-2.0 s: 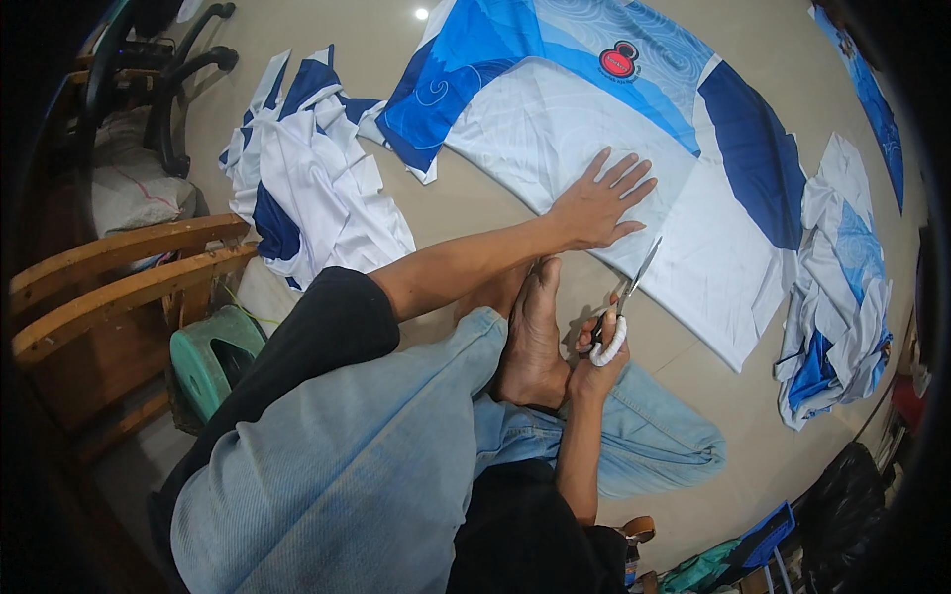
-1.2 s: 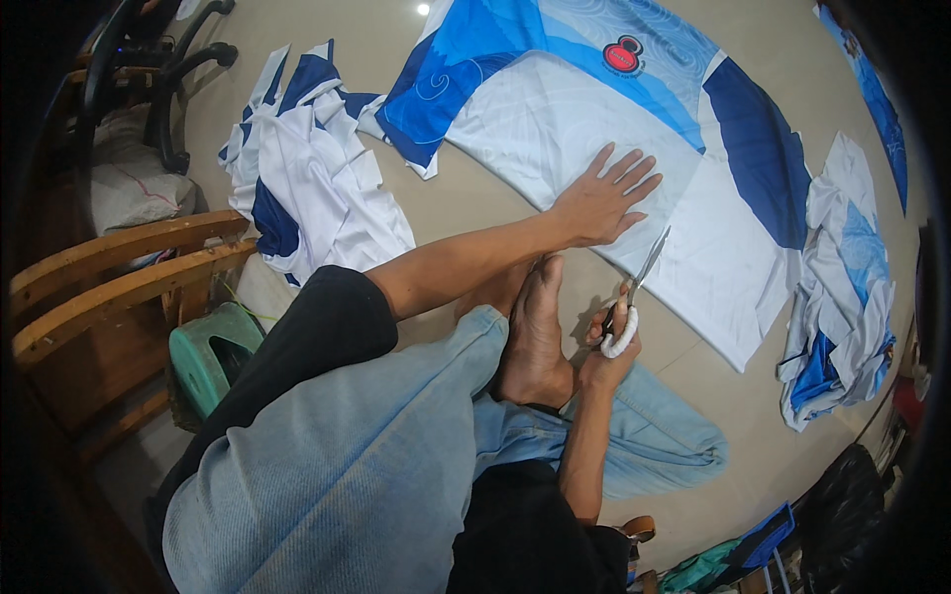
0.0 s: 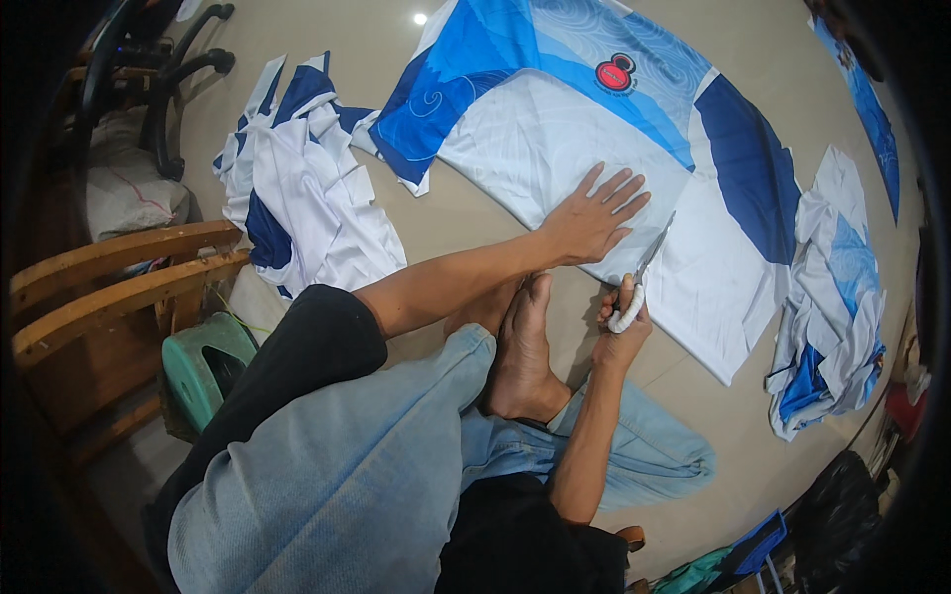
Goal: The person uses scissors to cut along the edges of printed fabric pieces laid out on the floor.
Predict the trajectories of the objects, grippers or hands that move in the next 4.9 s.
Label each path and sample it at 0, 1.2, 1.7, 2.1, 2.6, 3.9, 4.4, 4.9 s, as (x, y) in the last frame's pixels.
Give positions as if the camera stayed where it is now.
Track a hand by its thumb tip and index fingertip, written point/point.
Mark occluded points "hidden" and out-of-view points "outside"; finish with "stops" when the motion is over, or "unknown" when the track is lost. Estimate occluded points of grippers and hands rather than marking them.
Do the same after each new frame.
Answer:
scissors with white-wrapped handle: (639, 278) (665, 250) (661, 244) (674, 223) (680, 238) (640, 332) (645, 303) (647, 299)
blue and white jersey panel with red logo: (565, 116) (565, 116) (565, 116) (565, 116) (565, 116) (519, 153) stops
right hand: (627, 277)/(618, 283) (655, 244)/(650, 238) (651, 236)/(650, 232) (662, 216)/(658, 214) (670, 244)/(664, 239) (631, 350)/(626, 328) (639, 320)/(634, 299) (637, 316)/(637, 294)

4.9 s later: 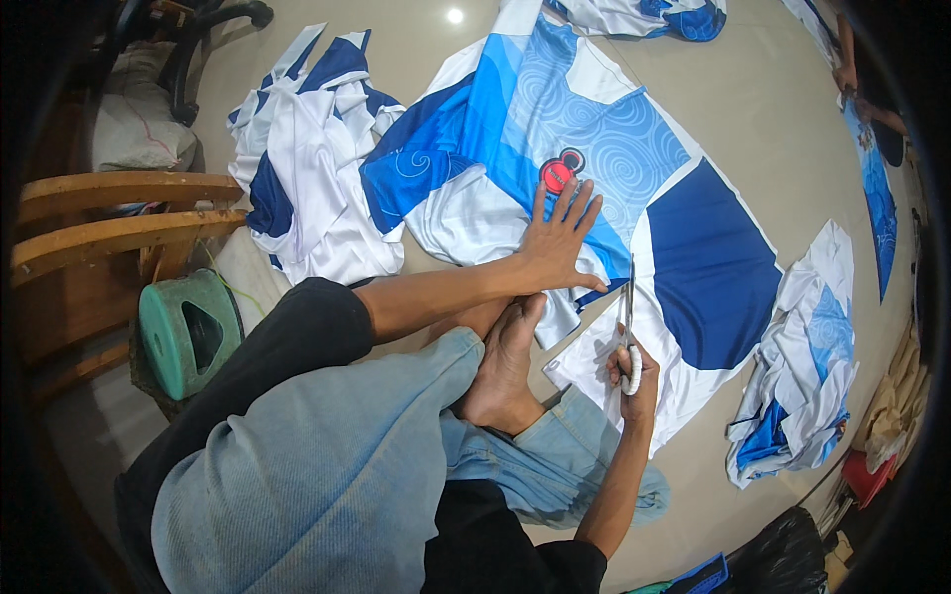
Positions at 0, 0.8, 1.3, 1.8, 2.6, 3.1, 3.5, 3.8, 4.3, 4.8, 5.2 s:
scissors with white-wrapped handle: (629, 333) (628, 317) (623, 309) (617, 305) (618, 286) (620, 274) (620, 266) (622, 262) (629, 240) (636, 224) (640, 225)
right hand: (617, 347)/(620, 326) (618, 328)/(616, 312) (607, 322)/(613, 306) (606, 317)/(605, 303) (608, 289)/(605, 277) (611, 275)/(607, 265) (611, 261)/(605, 258) (613, 256)/(608, 253) (623, 231)/(614, 232) (635, 215)/(620, 225) (641, 215)/(629, 217)

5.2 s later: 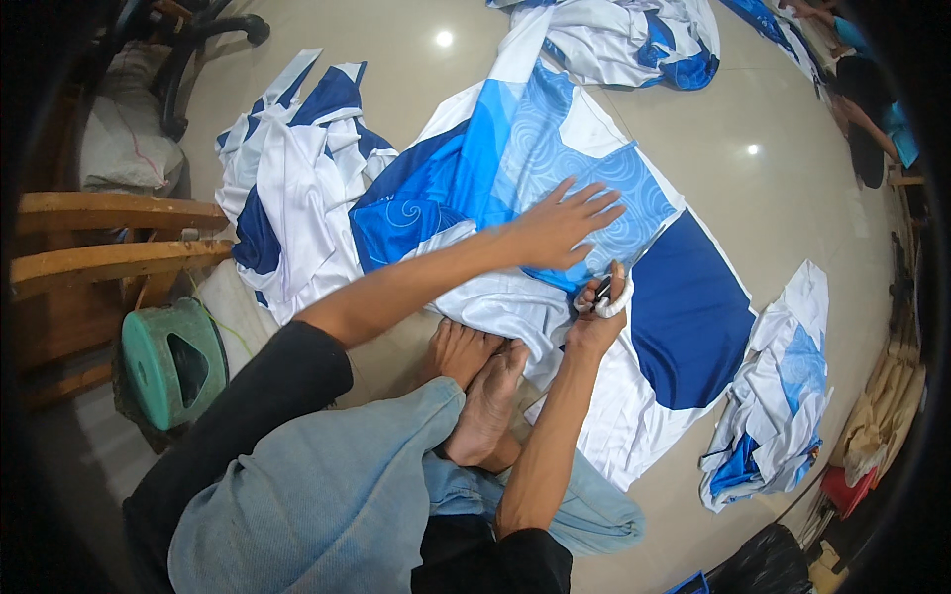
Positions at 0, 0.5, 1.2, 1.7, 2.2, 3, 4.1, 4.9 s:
scissors with white-wrapped handle: (621, 278) (625, 275) (624, 278) (635, 260) (636, 259) (640, 250) (717, 287) (677, 457)
navy and white fabric offcut: (672, 346) (672, 346) (672, 346) (672, 346) (672, 346) (672, 346) (672, 346) (600, 331)
left hand: (589, 260)/(618, 208) (605, 225)/(620, 178) unknown
right hand: (622, 269)/(610, 270) (625, 267)/(616, 262) (621, 269)/(615, 264) (631, 252)/(621, 251) (634, 257)/(625, 249) (637, 244)/(627, 242) (695, 287)/(714, 292) (666, 444)/(684, 450)

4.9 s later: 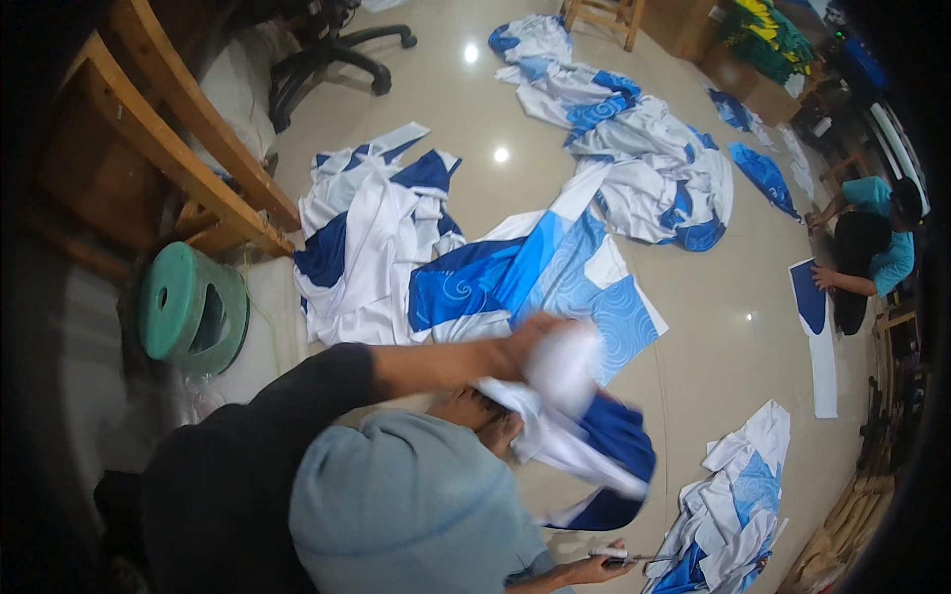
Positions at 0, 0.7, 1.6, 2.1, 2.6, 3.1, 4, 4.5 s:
scissors with white-wrapped handle: (627, 557) (572, 370) (651, 500) (647, 487) (635, 483) (639, 484) (633, 511) outside
navy and white fabric offcut: (587, 423) (355, 290) stops
long blue and white printed fabric sheet: (632, 141) (632, 141) (632, 141) (632, 141) (622, 116) (678, 163) (612, 312) (606, 349)
left hand: (577, 348)/(581, 353) (482, 309)/(502, 260) (587, 284)/(602, 260) (593, 171)/(594, 143) (584, 127)/(576, 126) (753, 267)/(753, 272) (572, 278)/(561, 240) (499, 339)/(502, 324)
right hand: (619, 542)/(635, 553) (563, 385)/(588, 376) (633, 504)/(660, 505) (631, 481)/(655, 493) (623, 495)/(644, 511) (627, 489)/(651, 499) (615, 508)/(638, 514) (647, 589)/outside

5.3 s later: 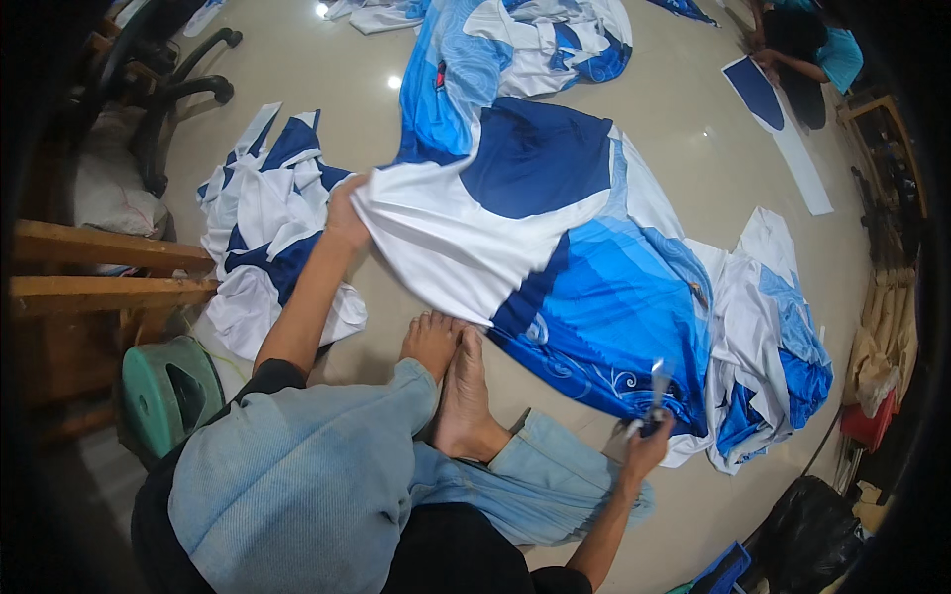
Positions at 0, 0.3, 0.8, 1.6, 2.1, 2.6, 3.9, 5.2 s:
scissors with white-wrapped handle: (655, 408) (707, 483) (715, 415) (720, 288) (695, 314) (740, 346) (726, 307) (725, 254)
long blue and white printed fabric sheet: (535, 245) (513, 253) (518, 243) (545, 220) (567, 211) (572, 199) (542, 214) (549, 212)
left hand: (367, 173)/(383, 171) (319, 211)/(333, 210) (328, 207)/(343, 206) (539, 136)/(524, 109) (472, 206)/(490, 180) (448, 140)/(441, 145) (473, 143)/(457, 142) (518, 157)/(521, 122)
right hand: (643, 427)/(664, 411) (698, 475)/(717, 478) (710, 410)/(730, 402) (707, 281)/(731, 281) (691, 333)/(709, 304) (727, 352)/(748, 339) (716, 312)/(731, 304) (711, 259)/(731, 253)

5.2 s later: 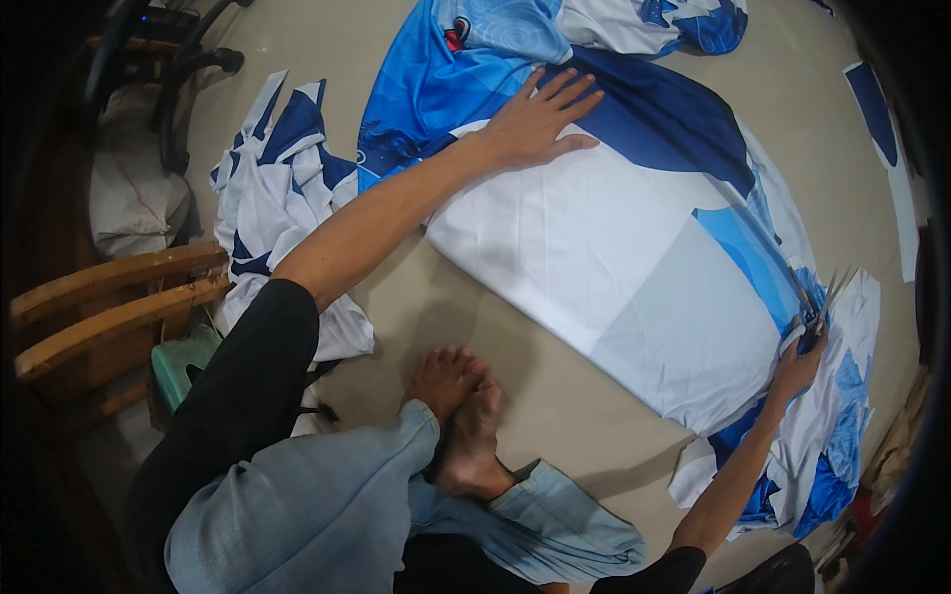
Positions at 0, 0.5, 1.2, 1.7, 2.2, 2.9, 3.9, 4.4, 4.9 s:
scissors with white-wrapped handle: (817, 324) (753, 359) (730, 391) (547, 445) (563, 391) (560, 389) (576, 368) (597, 359) (600, 348)
long blue and white printed fabric sheet: (624, 223) (629, 224) (635, 245) (620, 255) stops
right hand: (800, 325)/(823, 324) (730, 360)/(763, 358) (707, 390)/(740, 394) (552, 463)/(552, 427) (554, 399)/(560, 375) (544, 391)/(552, 375) (562, 371)/(570, 354) (586, 363)/(588, 344) (584, 346)/(587, 335)

